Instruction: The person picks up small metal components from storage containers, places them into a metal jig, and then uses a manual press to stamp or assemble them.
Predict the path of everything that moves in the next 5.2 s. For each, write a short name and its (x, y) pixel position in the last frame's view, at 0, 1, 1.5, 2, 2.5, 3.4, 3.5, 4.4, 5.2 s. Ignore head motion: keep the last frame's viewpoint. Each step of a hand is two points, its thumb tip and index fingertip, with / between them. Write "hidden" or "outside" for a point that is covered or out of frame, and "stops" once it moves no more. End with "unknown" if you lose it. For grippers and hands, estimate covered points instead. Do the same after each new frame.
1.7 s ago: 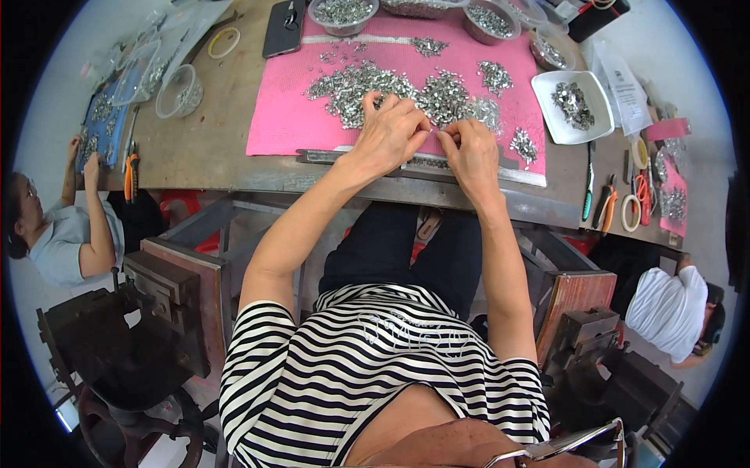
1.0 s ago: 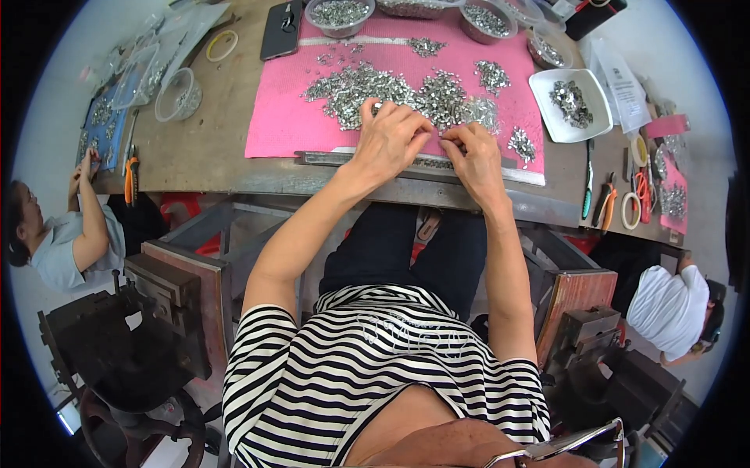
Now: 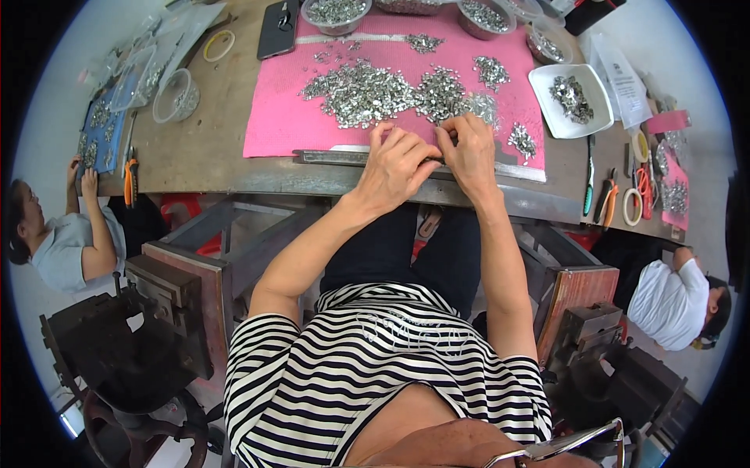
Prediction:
left hand: (433, 163)/(432, 156) (430, 135)/(440, 109) (410, 139)/(413, 133) (423, 129)/(424, 123) (428, 135)/(427, 129) (433, 132)/(432, 123) (434, 130)/(430, 122) (432, 133)/(429, 128) (430, 145)/(428, 142)
right hand: (439, 131)/(445, 130) (441, 164)/(440, 153) (449, 137)/(455, 133) (445, 128)/(453, 128) (446, 130)/(453, 130) (450, 123)/(454, 121) (450, 125)/(455, 123) (447, 128)/(450, 123) (464, 153)/(469, 147)

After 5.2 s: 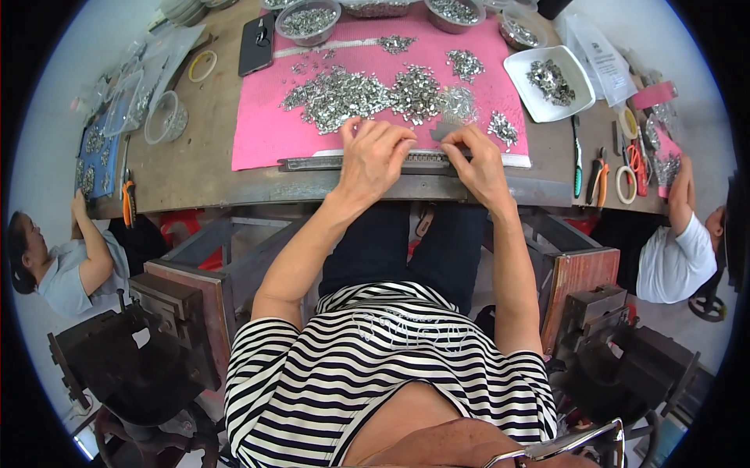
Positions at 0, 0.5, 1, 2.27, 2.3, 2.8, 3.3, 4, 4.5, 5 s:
long grooved metal jig: (389, 161) (389, 161) (379, 162) (411, 164) stops
left hand: (411, 142)/(409, 139) (397, 152)/(392, 145) (304, 174)/(291, 154) (417, 140)/(418, 133) (414, 126)/(415, 121) (392, 48)/(389, 46) (406, 132)/(411, 131) (408, 134)/(404, 131) (421, 146)/(420, 142) (434, 163)/(434, 157)
right hand: (447, 147)/(451, 141) (448, 156)/(449, 147) (461, 149)/(461, 141) (483, 93)/(485, 91) (483, 84)/(485, 84) (475, 86)/(477, 85) (453, 165)/(455, 161) (449, 165)/(451, 160) (448, 171)/(446, 162) (468, 163)/(463, 153)

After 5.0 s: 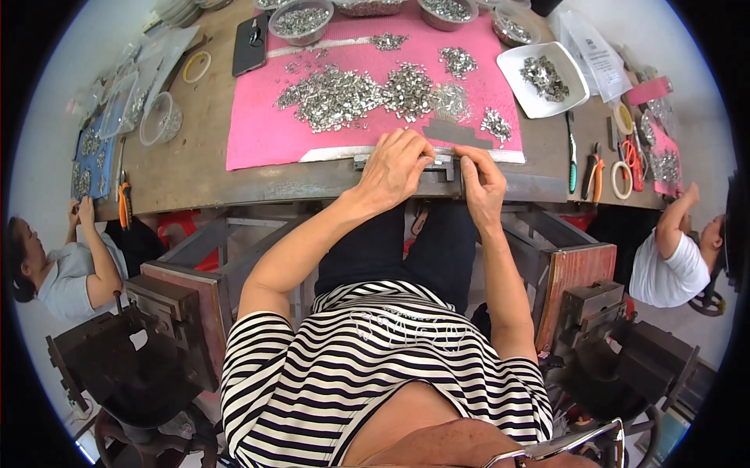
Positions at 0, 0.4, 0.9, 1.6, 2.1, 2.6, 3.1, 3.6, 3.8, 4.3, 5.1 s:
left hand: (426, 160)/(426, 154) (425, 164)/(426, 158) (422, 154)/(422, 142) (374, 45)/(368, 44) (376, 45)/(372, 45) (431, 162)/(429, 156) (421, 108)/(420, 105) outside outside (372, 53)/(368, 51) (404, 140)/(405, 137)
right hand: (460, 159)/(456, 150) (458, 160)/(455, 152) (452, 119)/(456, 117) (454, 136)/(457, 134) (438, 160)/(443, 158) (460, 152)/(462, 153) (461, 156)/(463, 159) (451, 163)/(455, 162) (454, 156)/(458, 157) stops

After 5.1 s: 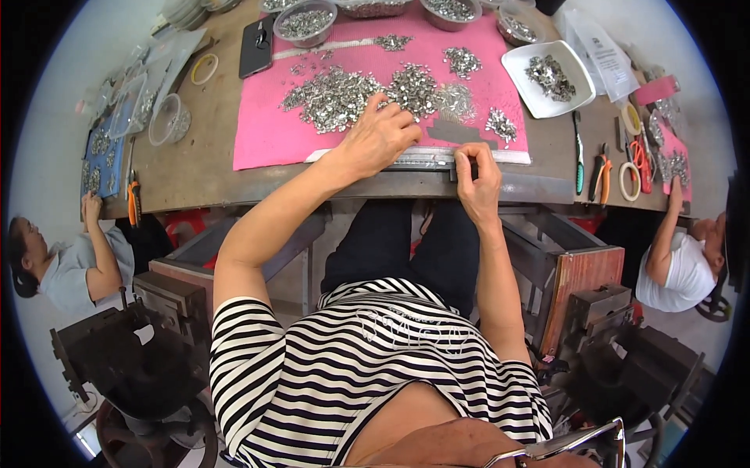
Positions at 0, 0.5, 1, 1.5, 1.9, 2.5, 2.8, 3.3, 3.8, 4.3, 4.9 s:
left hand: (410, 141)/(410, 138) (394, 136)/(391, 132) (396, 134)/(397, 129) (414, 149)/(417, 144) (426, 161)/(427, 154) (425, 173)/(433, 154) (424, 173)/(429, 138) (419, 173)/(427, 138) (361, 38)/(363, 34) (363, 42)/(359, 41) (402, 131)/(401, 127)
right hand: (459, 153)/(463, 153) (458, 154)/(462, 154) (458, 153)/(463, 154) (458, 154)/(462, 154) (457, 153)/(461, 152) (450, 156)/(455, 154) (443, 161)/(449, 159) (441, 167)/(442, 162) (451, 160)/(453, 156) (458, 152)/(460, 150) (481, 119)/(486, 117)

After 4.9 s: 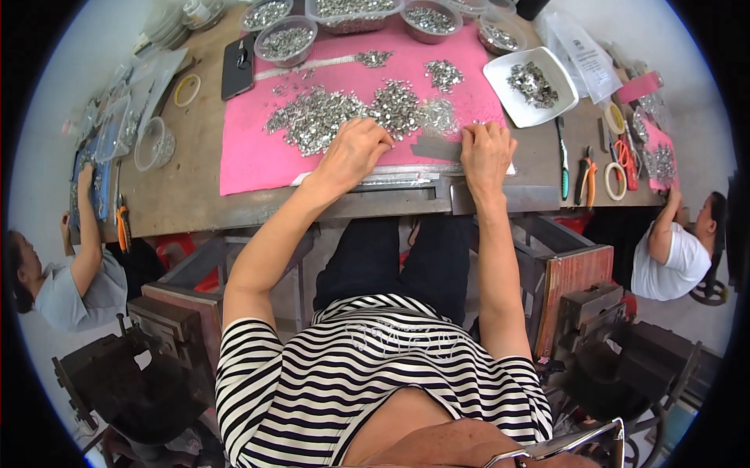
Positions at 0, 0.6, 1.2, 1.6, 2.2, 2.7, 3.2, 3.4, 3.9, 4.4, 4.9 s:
left hand: (386, 148)/(385, 144) (408, 174)/(407, 169) (411, 180)/(410, 176) (404, 188)/(410, 162) (404, 190)/(410, 161) (372, 72)/(371, 66) (383, 88)/(380, 89) (393, 152)/(389, 152) (390, 155)/(389, 151) (397, 161)/(396, 157) (402, 177)/(402, 171)
right hand: (464, 131)/(469, 128) (452, 160)/(455, 159) (439, 171)/(443, 170) (423, 178)/(428, 176) (422, 186)/(422, 182) (422, 184)/(425, 182) (419, 185)/(423, 180) (456, 149)/(456, 144) (467, 131)/(467, 126) (464, 123)/(468, 120) (458, 134)/(462, 133)

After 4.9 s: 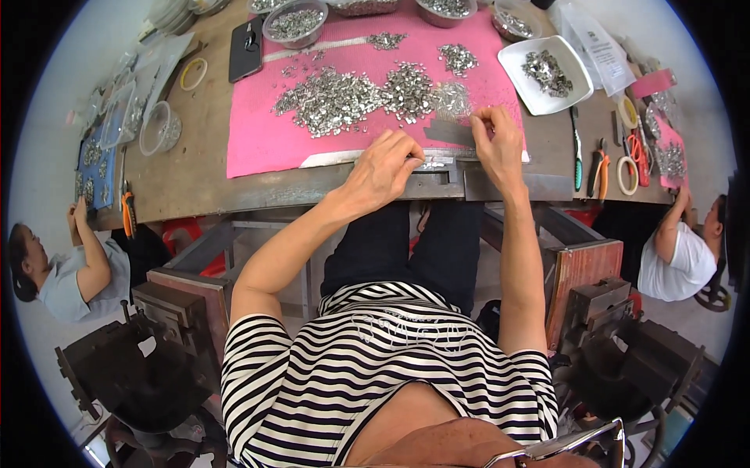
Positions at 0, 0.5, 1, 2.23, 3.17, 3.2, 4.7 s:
left hand: (415, 161)/(415, 155) (418, 163)/(419, 157) (416, 176)/(415, 148) (358, 128)/(356, 123) (351, 150)/(347, 145) (352, 151)/(348, 147) (375, 165)/(375, 159)
right hand: (473, 119)/(477, 118) (453, 152)/(456, 151) (436, 163)/(440, 159) (380, 129)/(382, 125) (394, 161)/(395, 159) (394, 159)/(394, 156) (388, 132)/(389, 128)

